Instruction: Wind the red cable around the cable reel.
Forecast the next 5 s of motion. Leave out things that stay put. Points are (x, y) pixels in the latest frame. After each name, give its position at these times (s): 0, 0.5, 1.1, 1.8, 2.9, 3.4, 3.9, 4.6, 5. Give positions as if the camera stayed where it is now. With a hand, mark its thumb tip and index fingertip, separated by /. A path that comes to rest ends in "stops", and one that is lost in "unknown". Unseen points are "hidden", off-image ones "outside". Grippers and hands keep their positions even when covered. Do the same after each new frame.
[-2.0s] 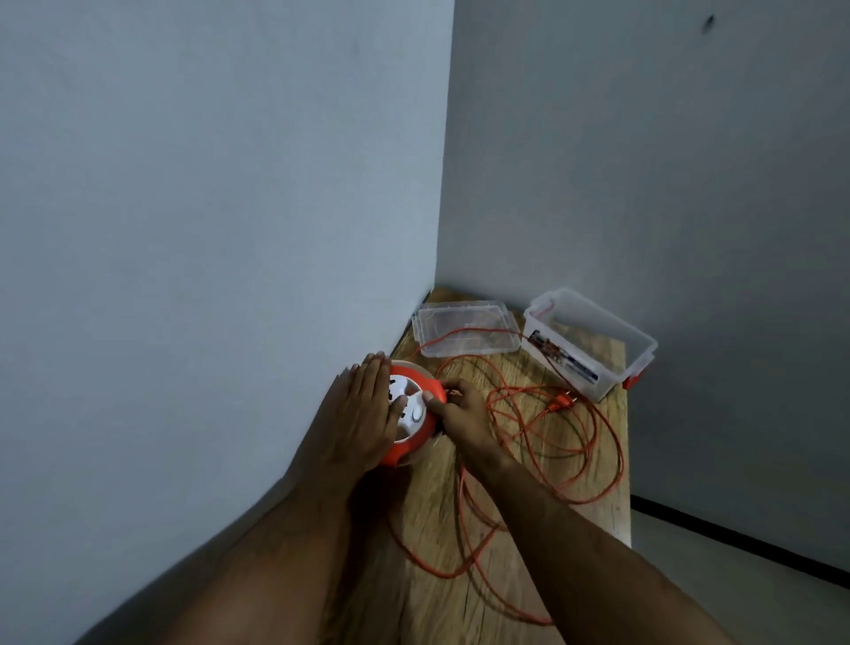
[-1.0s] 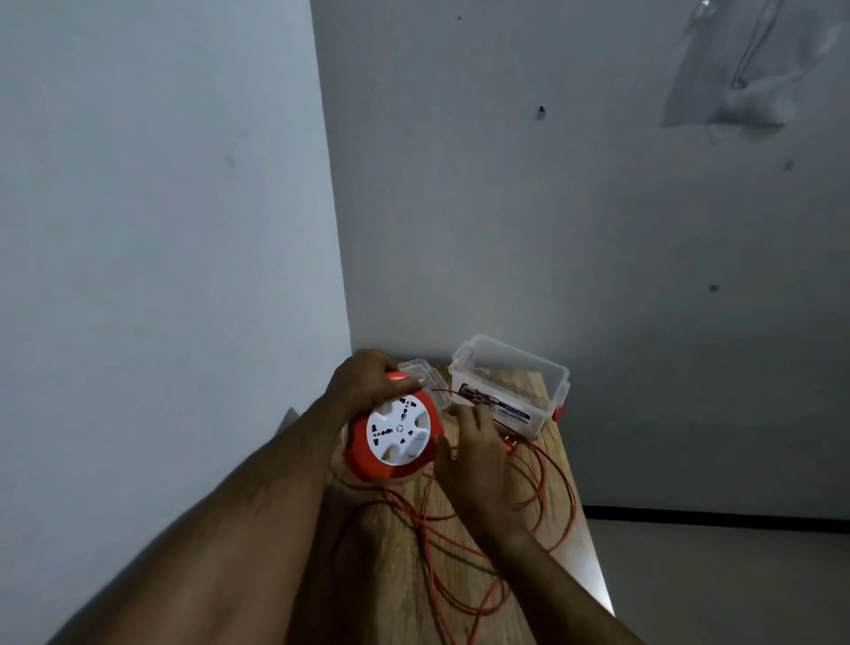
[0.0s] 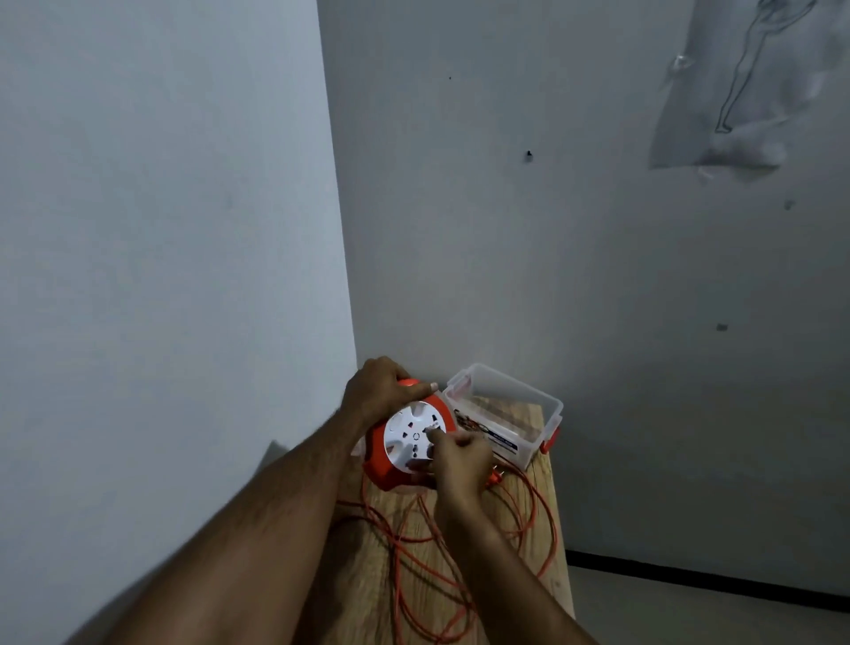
red and white cable reel: (413, 436) (395, 427) (394, 421) (394, 416) (350, 419) (349, 417) (344, 418) (346, 421) (357, 416)
red cable with plug: (428, 548) (420, 540) (407, 532) (413, 534) (391, 547) (390, 551) (385, 546) stops
left hand: (439, 383)/(409, 400) (433, 376)/(414, 383) (433, 374)/(412, 378) (431, 366)/(411, 374) (382, 367)/(359, 380) (380, 363)/(360, 374) (369, 362)/(349, 380) (382, 368)/(361, 381) (380, 363)/(361, 377)
right hand: (429, 430)/(443, 430) (420, 459)/(373, 419) (379, 402)/(402, 406) (379, 447)/(389, 392) (372, 444)/(338, 421) (332, 437)/(342, 394) (352, 412)/(363, 392) (323, 435)/(344, 396) (351, 403)/(375, 412)

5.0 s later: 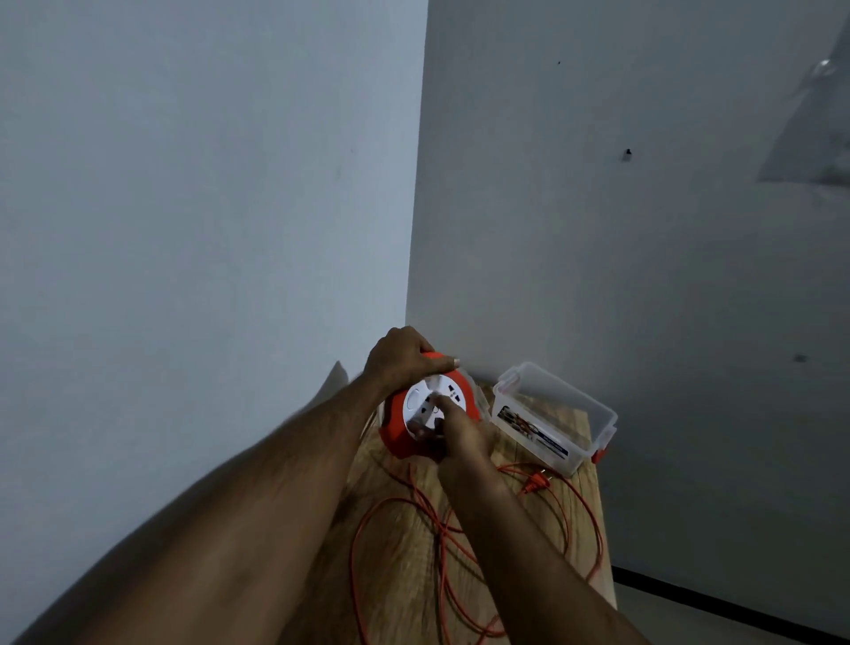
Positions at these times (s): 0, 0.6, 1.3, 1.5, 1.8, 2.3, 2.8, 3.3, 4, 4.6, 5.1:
right hand: (429, 394)/(447, 405) (410, 433)/(432, 374) (432, 390)/(437, 400) (420, 417)/(433, 391) (404, 431)/(435, 383) (421, 387)/(455, 392) (429, 400)/(452, 383) (416, 407)/(438, 378) (444, 395)/(460, 389) (415, 404)/(435, 387) (446, 381)/(459, 418)

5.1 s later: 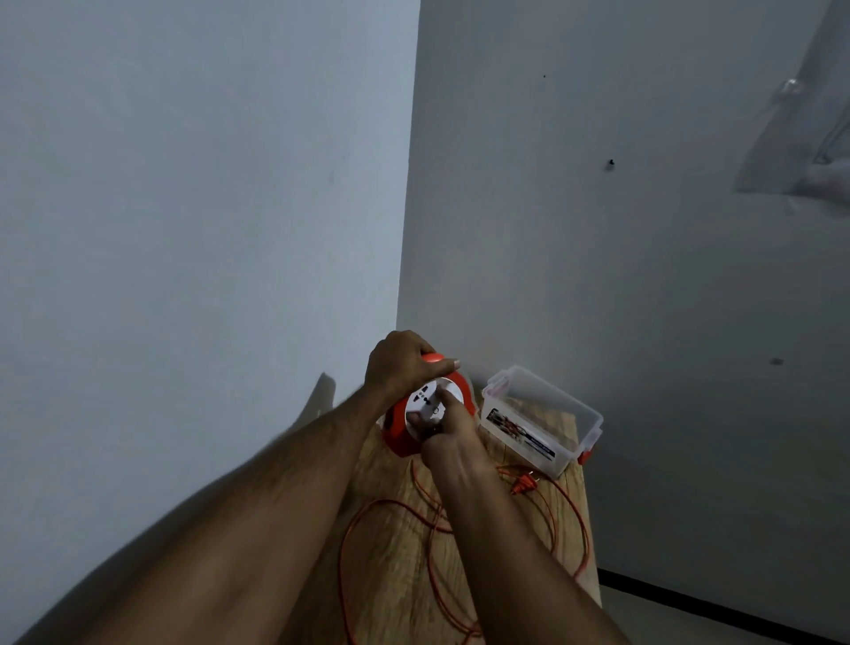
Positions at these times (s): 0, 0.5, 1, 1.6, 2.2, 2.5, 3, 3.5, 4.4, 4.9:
left hand: (460, 357)/(435, 359) (458, 345)/(433, 361) (458, 351)/(435, 360) (445, 338)/(427, 358) (461, 352)/(439, 358) (467, 357)/(443, 357) (444, 340)/(426, 357) (453, 347)/(435, 359) stops
right hand: (436, 382)/(449, 419) (413, 404)/(440, 365) (413, 389)/(445, 378) (434, 397)/(455, 380) (412, 403)/(437, 377) (454, 380)/(444, 413) (420, 390)/(447, 368) (415, 390)/(446, 380) (414, 400)/(440, 376) (419, 386)/(449, 385)

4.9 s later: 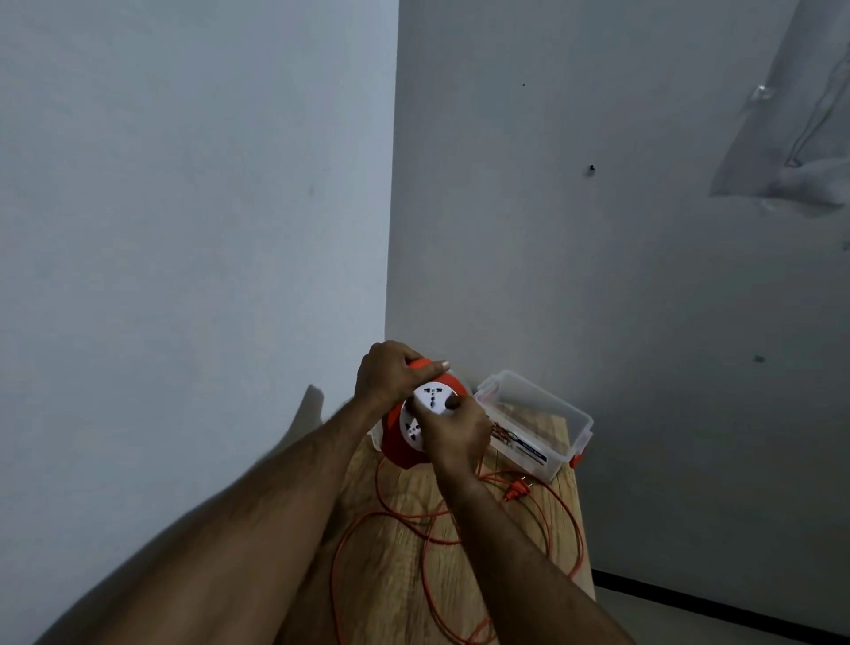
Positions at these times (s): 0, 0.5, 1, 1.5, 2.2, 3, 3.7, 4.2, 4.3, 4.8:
left hand: (446, 359)/(427, 366) (430, 353)/(410, 370) (438, 356)/(423, 366) (451, 366)/(430, 370) (439, 357)/(422, 370) (436, 357)/(416, 377) (441, 354)/(422, 369) (432, 352)/(411, 372) (424, 346)/(408, 365) (441, 353)/(424, 367)
right hand: (407, 396)/(438, 393) (433, 402)/(445, 400) (397, 413)/(421, 386) (438, 391)/(433, 418) (403, 409)/(438, 382) (427, 401)/(436, 414) (402, 403)/(432, 386) (430, 395)/(430, 402) (436, 393)/(445, 397) (406, 404)/(435, 383)

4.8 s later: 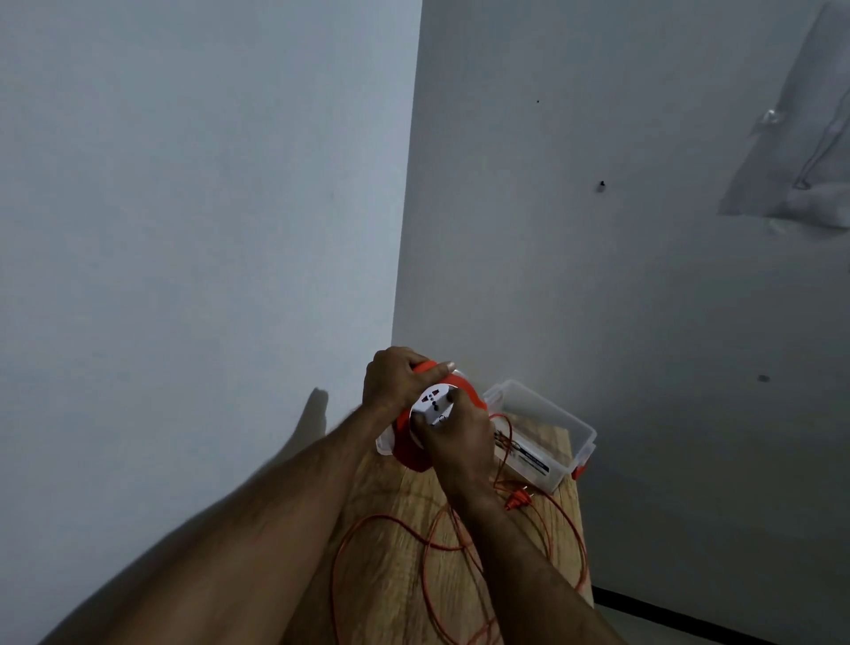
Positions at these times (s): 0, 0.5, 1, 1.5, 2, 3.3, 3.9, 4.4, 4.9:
red and white cable reel: (438, 415) (434, 419) (429, 414) (411, 429) (389, 430) (387, 432) (392, 452) (390, 440) (384, 454)
red cable with plug: (441, 547) (436, 545) (435, 547) (426, 548) (421, 555) (417, 558) (413, 572) (409, 577) (413, 590)
left hand: (448, 359)/(430, 372) (447, 363)/(423, 381) (438, 358)/(417, 376) (429, 374)/(406, 384) (392, 372)/(376, 391) (392, 373)/(376, 394) (416, 399)/(392, 404) (415, 385)/(389, 395) (425, 402)/(399, 417)
right hand: (412, 408)/(441, 388) (441, 398)/(431, 410) (408, 400)/(436, 386) (417, 399)/(414, 425) (384, 435)/(405, 412) (375, 427)/(403, 406) (396, 421)/(396, 447) (378, 456)/(400, 423) (379, 497)/(375, 439)

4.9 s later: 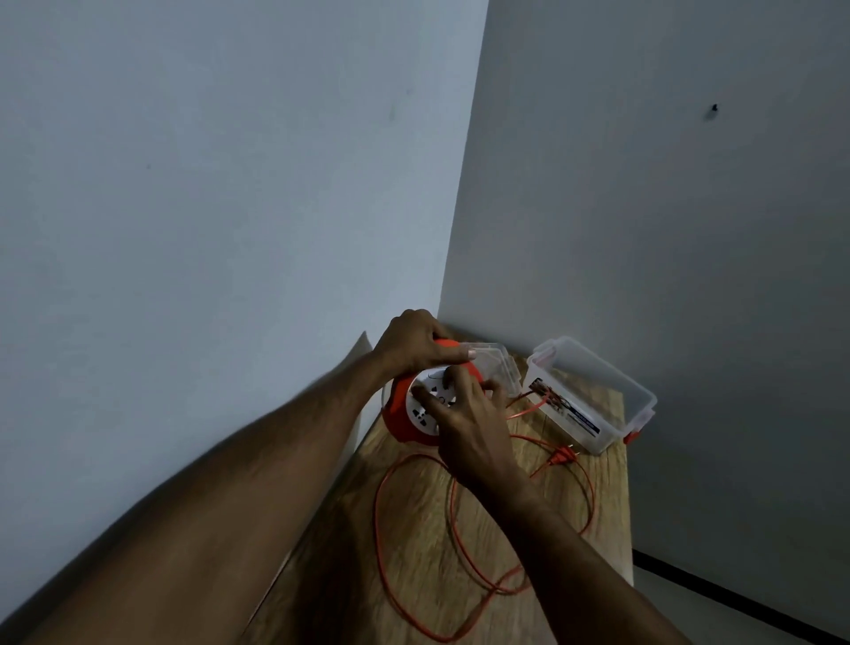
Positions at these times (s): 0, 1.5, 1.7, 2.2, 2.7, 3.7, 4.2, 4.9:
red and white cable reel: (433, 395) (442, 386) (441, 386) (442, 383) (445, 380) (451, 375) (450, 381) (458, 377)
red cable with plug: (454, 521) (441, 527) (440, 525) (451, 529) (454, 533) (451, 472) (463, 482) (453, 473)
left hand: (478, 347)/(450, 360) (481, 336)/(445, 349) (477, 335)/(450, 342) (464, 327)/(439, 338) (473, 325)/(444, 341) (467, 320)/(445, 335) (477, 326)/(450, 341) (476, 321)/(455, 336)
right hand: (426, 434)/(425, 379) (427, 407)/(441, 367) (422, 389)/(445, 363) (458, 381)/(468, 380) (419, 410)/(446, 356) (450, 379)/(471, 376) (424, 392)/(457, 357) (464, 377)/(478, 384)

